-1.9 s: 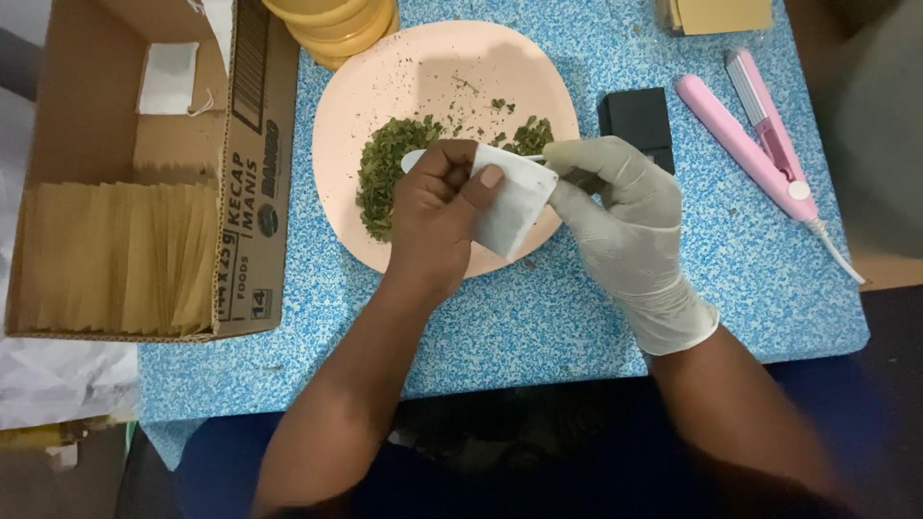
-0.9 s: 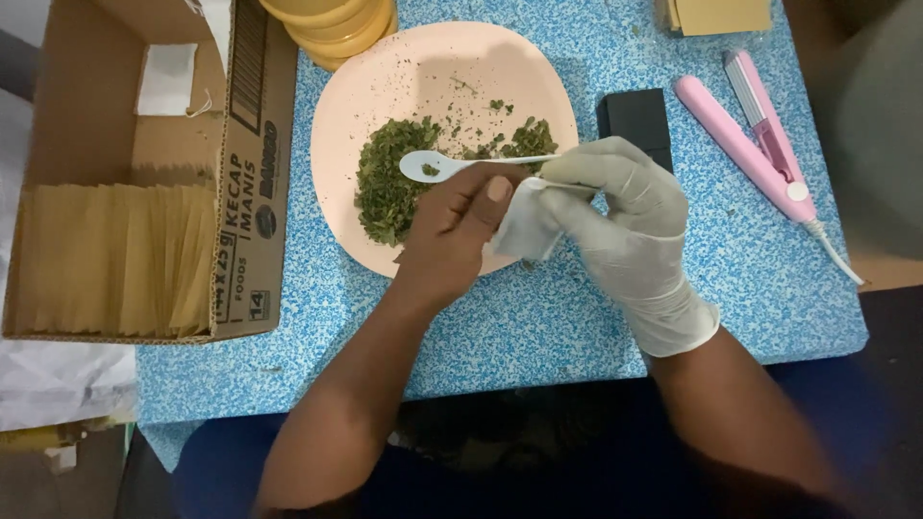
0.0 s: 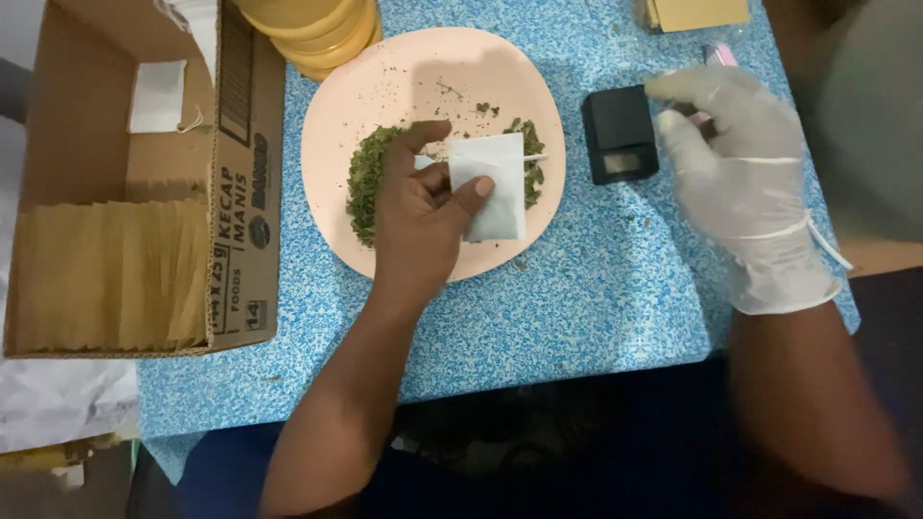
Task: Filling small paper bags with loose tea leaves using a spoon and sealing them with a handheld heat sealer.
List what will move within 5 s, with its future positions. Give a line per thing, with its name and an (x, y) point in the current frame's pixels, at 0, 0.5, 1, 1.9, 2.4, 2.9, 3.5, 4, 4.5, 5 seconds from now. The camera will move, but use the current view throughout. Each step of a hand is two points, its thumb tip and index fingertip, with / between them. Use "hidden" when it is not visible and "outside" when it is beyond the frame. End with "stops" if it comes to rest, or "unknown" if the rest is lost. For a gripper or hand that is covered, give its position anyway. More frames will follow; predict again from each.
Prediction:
white paper tea bag: (489, 186) (488, 188) (488, 187) (509, 180) (589, 138) (654, 106) (642, 104) (633, 106) (640, 111) (640, 111)
pink handheld heat sealer: (725, 118) (725, 118) (746, 136) (763, 132) stops
left hand: (487, 183)/(450, 135) (482, 186)/(467, 165) (477, 183)/(467, 165) (484, 179)/(484, 156) (572, 149)/(568, 105) (619, 116)/(619, 70) (606, 76)/(606, 53) (599, 77)/(601, 64) (574, 53)/(570, 40) (314, 105)/(310, 89)
right hand: (673, 119)/(653, 95) (687, 167)/(655, 154) (719, 152)/(733, 99) (650, 170)/(644, 130) (621, 173)/(634, 138) (671, 130)/(681, 111) (668, 124)/(679, 100) (657, 129)/(666, 105) (706, 105)/(693, 102) (761, 93)/(746, 88)

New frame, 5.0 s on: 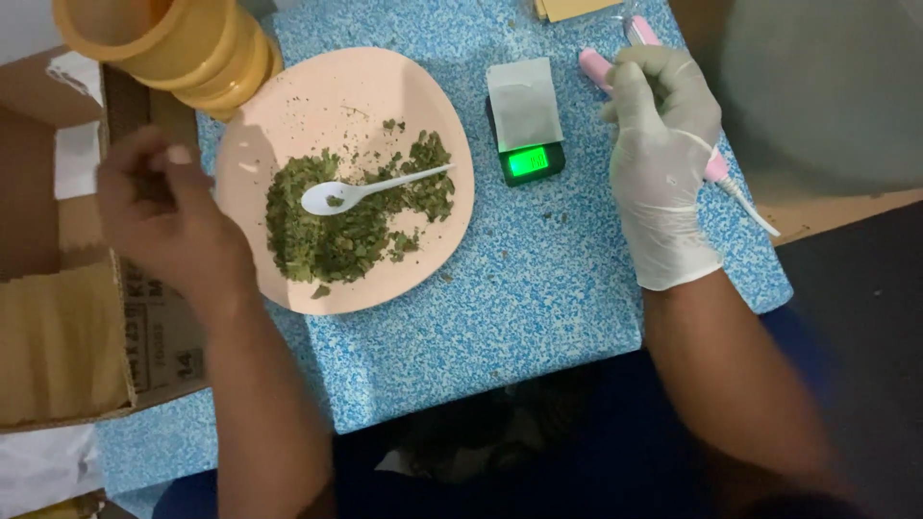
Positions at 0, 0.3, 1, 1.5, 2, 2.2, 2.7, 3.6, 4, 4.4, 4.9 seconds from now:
white paper tea bag: (524, 104) (524, 104) (524, 104) (524, 104) (524, 104) (524, 104) (524, 104) (524, 104) (524, 104) (531, 106) (483, 95)
left hand: (178, 153)/(170, 138) (217, 149)/(208, 136) (227, 149)/(220, 135) (228, 150)/(222, 136) (229, 150)/(222, 137) (229, 149)/(224, 138) (231, 151)/(223, 137) (232, 151)/(226, 138) (228, 149)/(223, 135) (217, 153)/(219, 137) (232, 159)/(227, 136)
right hand: (625, 75)/(609, 71) (619, 74)/(605, 76) (619, 79)/(601, 80) (610, 73)/(598, 78) (616, 78)/(598, 80) (614, 77)/(596, 81) (615, 80)/(596, 83) (613, 80)/(597, 81) (548, 57)/(518, 28) (537, 54)/(508, 47) (489, 39)/(456, 24)

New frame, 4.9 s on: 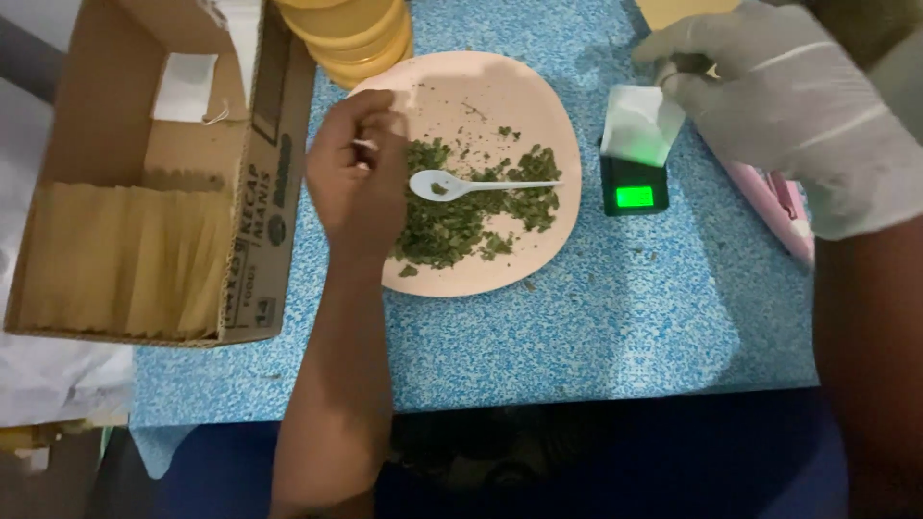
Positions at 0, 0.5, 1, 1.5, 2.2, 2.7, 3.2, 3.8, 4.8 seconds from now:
white paper tea bag: (640, 125) (420, 118) (369, 121) (381, 127) (418, 146) (429, 152) (399, 140) (433, 160) (447, 150)
white plastic spoon: (476, 186) (476, 186) (471, 184) (481, 173) (509, 85) (511, 97) (496, 148) hidden hidden
left hand: (392, 124)/(394, 102) (425, 143)/(407, 83) (363, 113)/(361, 122) (362, 113)/(345, 157) (407, 133)/(409, 123) (415, 144)/(415, 119) (384, 128)/(383, 114) (413, 140)/(419, 134) (450, 142)/(435, 116)
right hand: (669, 77)/(633, 56) (458, 67)/(416, 33) (481, 165)/(478, 148) (487, 174)/(495, 168) (464, 123)/(466, 80) (473, 129)/(473, 92) (498, 154)/(498, 139) (475, 151)/(469, 117) (463, 147)/(464, 109)

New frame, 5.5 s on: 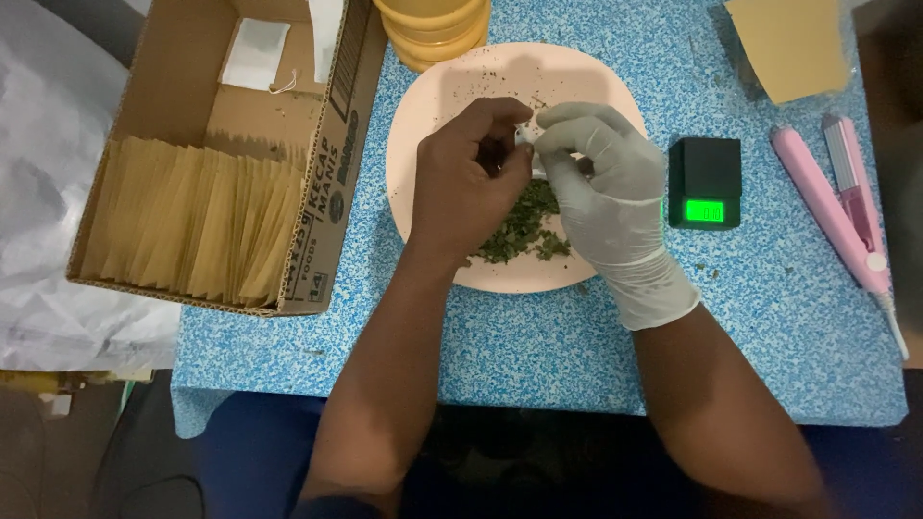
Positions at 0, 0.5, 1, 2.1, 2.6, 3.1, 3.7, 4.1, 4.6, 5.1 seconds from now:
white paper tea bag: (526, 151) (526, 144) (526, 139) (523, 142) (524, 153) (511, 154) (522, 170) (518, 177) (517, 184) (509, 155)
left hand: (523, 152)/(528, 119) (515, 144)/(520, 114) (489, 113)/(483, 88) (505, 134)/(507, 104) (527, 160)/(522, 114) (511, 144)/(517, 118) (523, 165)/(533, 135) (524, 176)/(541, 138) (525, 178)/(541, 148) (506, 157)/(502, 118)
right hand: (555, 148)/(539, 152) (555, 160)/(528, 131) (546, 151)/(549, 143) (547, 147)/(545, 130) (548, 148)/(542, 132) (555, 142)/(547, 126) (561, 152)/(549, 142) (551, 168)/(542, 150) (540, 174)/(535, 155) (608, 118)/(609, 99)

